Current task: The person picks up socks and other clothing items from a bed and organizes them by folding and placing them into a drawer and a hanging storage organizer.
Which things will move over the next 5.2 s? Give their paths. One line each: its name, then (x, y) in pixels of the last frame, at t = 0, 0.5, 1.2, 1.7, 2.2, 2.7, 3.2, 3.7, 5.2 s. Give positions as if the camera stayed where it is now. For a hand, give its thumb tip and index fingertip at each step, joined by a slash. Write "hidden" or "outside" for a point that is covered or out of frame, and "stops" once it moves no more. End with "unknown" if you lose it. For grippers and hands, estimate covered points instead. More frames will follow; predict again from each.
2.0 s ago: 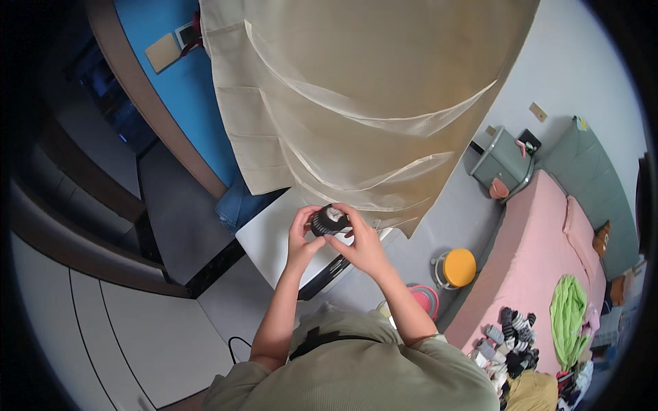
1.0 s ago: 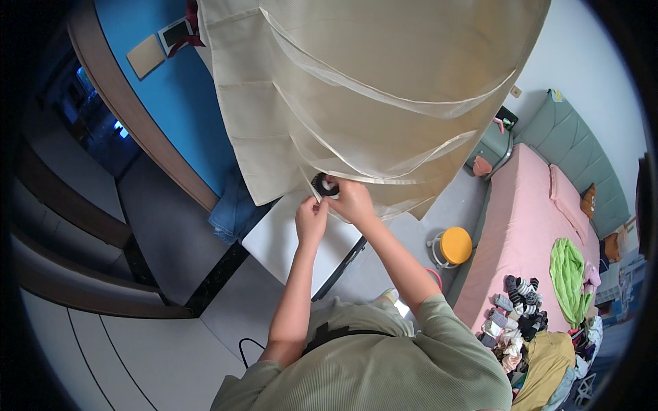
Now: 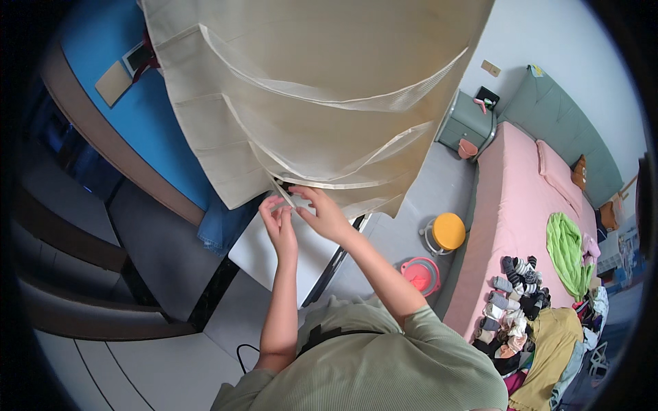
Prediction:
left hand: (286, 207)/(275, 196) (324, 230)/(323, 218) (454, 260)/(457, 258) (506, 291)/(506, 291) (512, 283)/(513, 285) (507, 261)/(507, 263) (496, 267)/(497, 269) (522, 268)/(522, 271) (539, 289)/(537, 283)
right hand: (301, 209)/(294, 188) (345, 233)/(341, 217) (464, 273)/(469, 259) (507, 305)/(511, 296) (515, 302)/(519, 293) (513, 278)/(516, 272) (513, 283)/(514, 278) (516, 290)/(517, 285) (541, 291)/(546, 288)

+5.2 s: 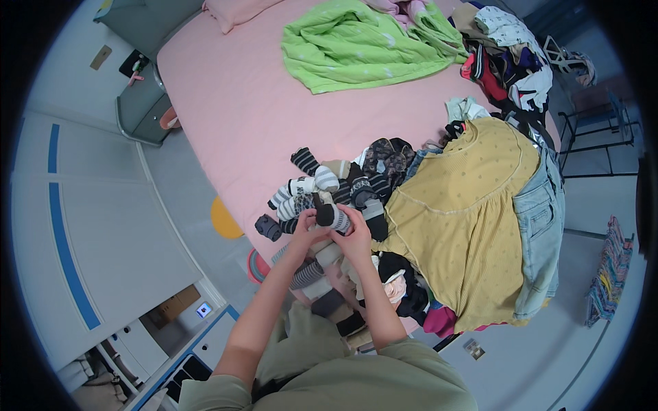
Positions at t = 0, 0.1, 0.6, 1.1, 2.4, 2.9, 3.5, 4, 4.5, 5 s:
gray-white striped sock roll with black ends: (332, 217) (321, 220) (253, 249) (186, 315) (165, 381) (178, 404) outside outside (162, 407) (163, 404)
left hand: (327, 227)/(319, 212) (320, 226)/(310, 211) (251, 266)/(241, 240) (183, 324)/(178, 303) (172, 385)/(164, 373) (186, 408)/(179, 400) outside outside (172, 409)/(175, 405) (172, 410)/(175, 405)
right hand: (331, 230)/(340, 208) (326, 234)/(329, 209) (266, 261)/(270, 226) (192, 321)/(187, 296) (169, 389)/(153, 371) outside/(166, 400) outside outside (166, 408)/(158, 401) (164, 405)/(160, 399)

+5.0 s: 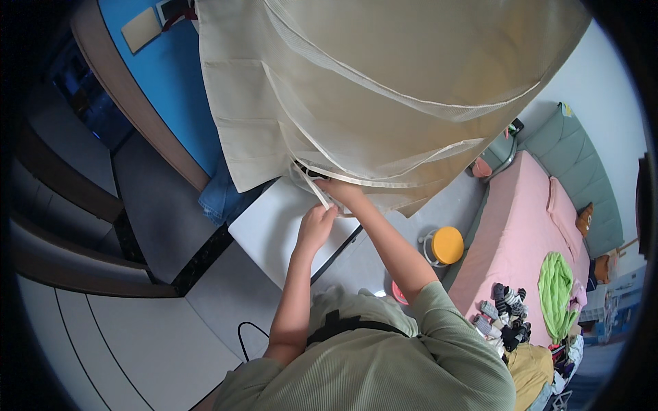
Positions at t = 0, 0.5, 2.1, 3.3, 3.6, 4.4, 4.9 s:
left hand: (334, 207)/(335, 211) (341, 196)/(335, 179) (403, 232)/(403, 230) (502, 305)/(501, 304) (511, 299)/(510, 299) (507, 290)/(506, 291) (504, 309)/(503, 309)
right hand: (317, 182)/(319, 173) (319, 174)/(320, 175) (421, 236)/(417, 228) (505, 316)/(504, 309) (514, 312)/(515, 305) (508, 309)/(508, 305) (510, 316)/(510, 312)

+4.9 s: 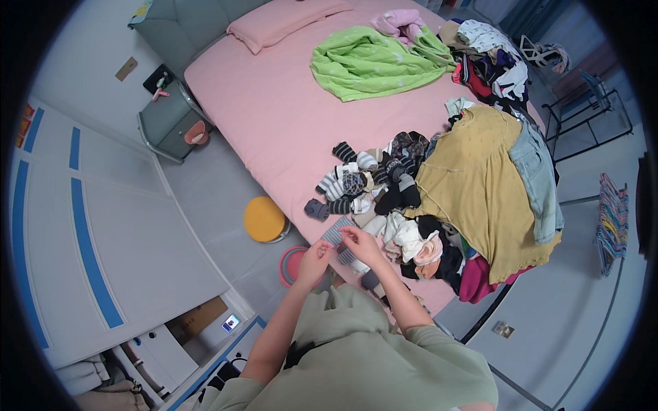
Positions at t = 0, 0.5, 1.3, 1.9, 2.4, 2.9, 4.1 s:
brown and gray patterned sock roll: (354, 183) (354, 183) (353, 185) (330, 196) (286, 244) (261, 298) (303, 366)
left hand: (329, 249)/(330, 247) (346, 224)/(343, 215) (342, 196)/(338, 194) (330, 207)/(319, 195) (285, 244)/(287, 231) (251, 288)/(264, 276) (302, 361)/(287, 341)
right hand: (344, 238)/(341, 231) (361, 212)/(360, 204) (360, 195)/(362, 191) (347, 206)/(350, 204) (308, 237)/(308, 226) (281, 300)/(281, 273) (319, 353)/(301, 329)

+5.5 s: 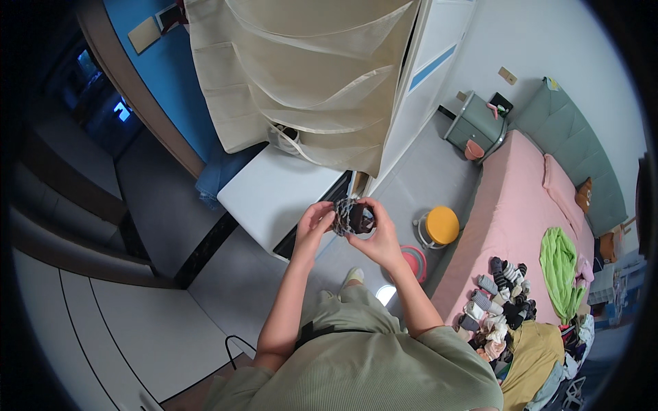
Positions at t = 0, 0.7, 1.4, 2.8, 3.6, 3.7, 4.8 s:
brown and gray patterned sock roll: (352, 217) (333, 150) (313, 150) (314, 146) stops
left hand: (330, 211)/(331, 205) (309, 166)/(306, 168) (314, 176)/(311, 181) (328, 181)/(325, 162) (321, 192)/(328, 189) (326, 193)/(332, 189) (459, 300)/(463, 298)
right hand: (351, 232)/(362, 200) (336, 165)/(341, 134) (319, 164)/(322, 139) (328, 158)/(329, 148) (345, 194)/(342, 186) (349, 197)/(347, 189) (471, 313)/(472, 302)

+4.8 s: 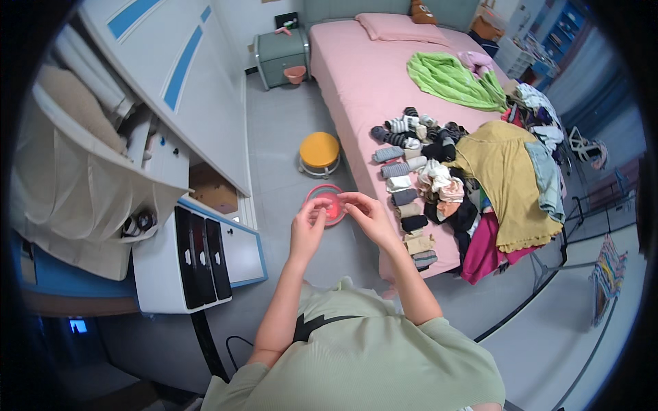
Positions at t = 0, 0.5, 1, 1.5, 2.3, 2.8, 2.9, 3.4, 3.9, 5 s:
white sock roll with gray stripes: (399, 126) (399, 126) (399, 126) (399, 126) (399, 126) (397, 132) (400, 133) (407, 121) (403, 106) (355, 120)
left hand: (322, 209)/(327, 203) (364, 178)/(369, 174) (362, 139)/(368, 137) (373, 133)/(376, 132) (382, 137)/(381, 138) (387, 139)/(383, 139) (389, 139)/(385, 141) (395, 127)/(392, 128) (399, 113)/(394, 110) (351, 126)/(349, 120)
right hand: (347, 206)/(340, 197) (382, 183)/(378, 174) (377, 148)/(376, 141) (394, 136)/(391, 131) (400, 140)/(402, 136) (399, 142)/(402, 139) (399, 142)/(402, 141) (407, 128)/(412, 128) (404, 116)/(408, 115) (363, 119)/(371, 120)

